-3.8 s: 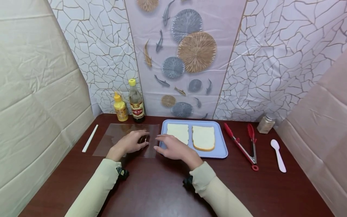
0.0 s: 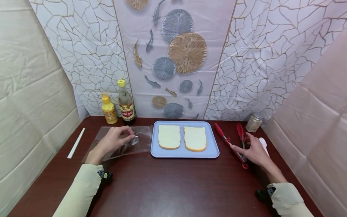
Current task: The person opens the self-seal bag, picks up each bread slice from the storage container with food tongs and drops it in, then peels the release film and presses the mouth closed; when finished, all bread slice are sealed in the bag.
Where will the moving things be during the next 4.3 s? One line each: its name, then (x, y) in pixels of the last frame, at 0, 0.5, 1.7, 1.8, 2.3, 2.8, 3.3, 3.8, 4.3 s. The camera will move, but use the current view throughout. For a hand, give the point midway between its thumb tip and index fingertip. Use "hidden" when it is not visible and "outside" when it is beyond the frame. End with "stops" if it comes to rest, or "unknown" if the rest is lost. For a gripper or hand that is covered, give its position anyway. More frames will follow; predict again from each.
red-tipped metal food tongs: (236, 145) (234, 145) (217, 147) (213, 149) (210, 152) (213, 151) (214, 156) (213, 150) (217, 146)
right hand: (241, 140) (239, 144) (221, 148) (217, 149) (211, 154) (216, 151) (218, 156) (216, 148) (219, 146)

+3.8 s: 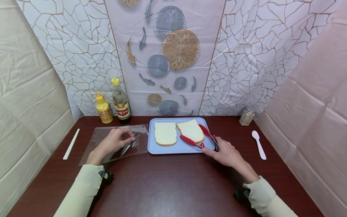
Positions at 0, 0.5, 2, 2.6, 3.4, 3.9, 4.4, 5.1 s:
clear self-seal plastic bag: (115, 143) (115, 143) (115, 142) (114, 139) (114, 139) (114, 138) stops
white bread slice: (191, 131) (192, 129) (154, 135) (143, 137) (138, 137) (130, 136) (126, 135) (125, 135)
red-tipped metal food tongs: (208, 144) (212, 141) (178, 141) (168, 142) (162, 139) (152, 138) (147, 137) (147, 138)
left hand: (138, 138) (139, 138) (136, 133) (133, 132) (133, 131) (131, 129) stops
right hand: (212, 142) (214, 141) (183, 139) (173, 140) (166, 139) (157, 136) (152, 136) (151, 135)

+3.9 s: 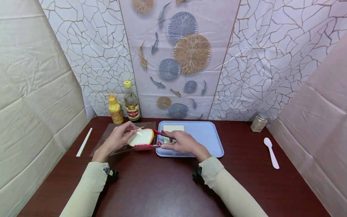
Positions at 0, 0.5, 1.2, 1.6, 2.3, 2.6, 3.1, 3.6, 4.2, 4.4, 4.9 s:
white bread slice: (140, 137) (136, 136) (135, 136) (131, 138) stops
white bread slice: (173, 133) (173, 133) (173, 133) (173, 133) (173, 133) (173, 133) (173, 133) (178, 135) (184, 134) stops
red-tipped metal food tongs: (161, 140) (156, 139) (156, 140) (150, 140) (153, 140) (162, 142) (179, 141) (196, 145) (205, 146) (201, 144) (203, 143)
right hand: (166, 139) (161, 138) (160, 137) (154, 138) (158, 138) (166, 140) (183, 140) (201, 144) (209, 147) (205, 144) (207, 143)

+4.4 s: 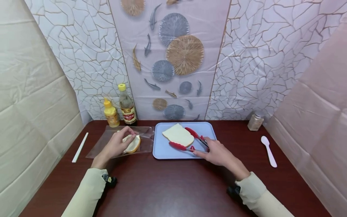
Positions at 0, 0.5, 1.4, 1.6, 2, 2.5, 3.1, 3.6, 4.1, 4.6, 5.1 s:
white bread slice: (128, 142) (128, 142) (128, 142) (129, 142) (128, 143) (128, 144) (128, 145) (128, 150) hidden hidden hidden
white bread slice: (178, 136) (179, 135) (167, 137) (164, 139) (155, 142) (150, 140) (149, 140) (140, 140) (134, 139) (130, 139) (130, 140)
red-tipped metal food tongs: (197, 145) (200, 144) (191, 145) (188, 146) (179, 148) (173, 144) (172, 145) (162, 144) (153, 143) (147, 141) (146, 142)
right hand: (202, 145) (204, 144) (195, 144) (192, 145) (183, 146) (177, 143) (178, 143) (167, 143) (158, 141) (153, 141) (152, 141)

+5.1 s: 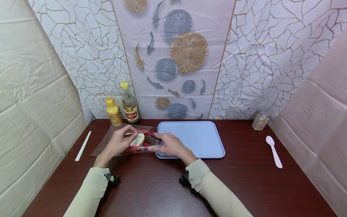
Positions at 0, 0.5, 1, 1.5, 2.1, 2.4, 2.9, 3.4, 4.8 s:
red-tipped metal food tongs: (149, 142) (156, 142) (172, 143) (204, 138) (238, 138) (244, 138) (247, 141) (246, 142) (245, 145)
left hand: (141, 134) (141, 134) (141, 134) (141, 134) (141, 135) (141, 135) (141, 135) (141, 136) (148, 125)
right hand: (155, 141) (162, 141) (176, 141) (207, 137) (240, 141) (245, 141) (249, 140) (248, 144) (215, 128)

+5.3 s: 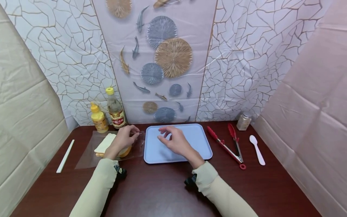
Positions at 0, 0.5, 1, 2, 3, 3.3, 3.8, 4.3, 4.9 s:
thin clear release film strip: hidden hidden hidden hidden (138, 142) (141, 142) (152, 151) (161, 156) (169, 160)
left hand: (143, 132) (139, 137) (139, 137) (142, 140) (139, 137) stops
right hand: (162, 134) (141, 141) (141, 140) (144, 142) (146, 143) (149, 143) (159, 149) (170, 153) (183, 159)

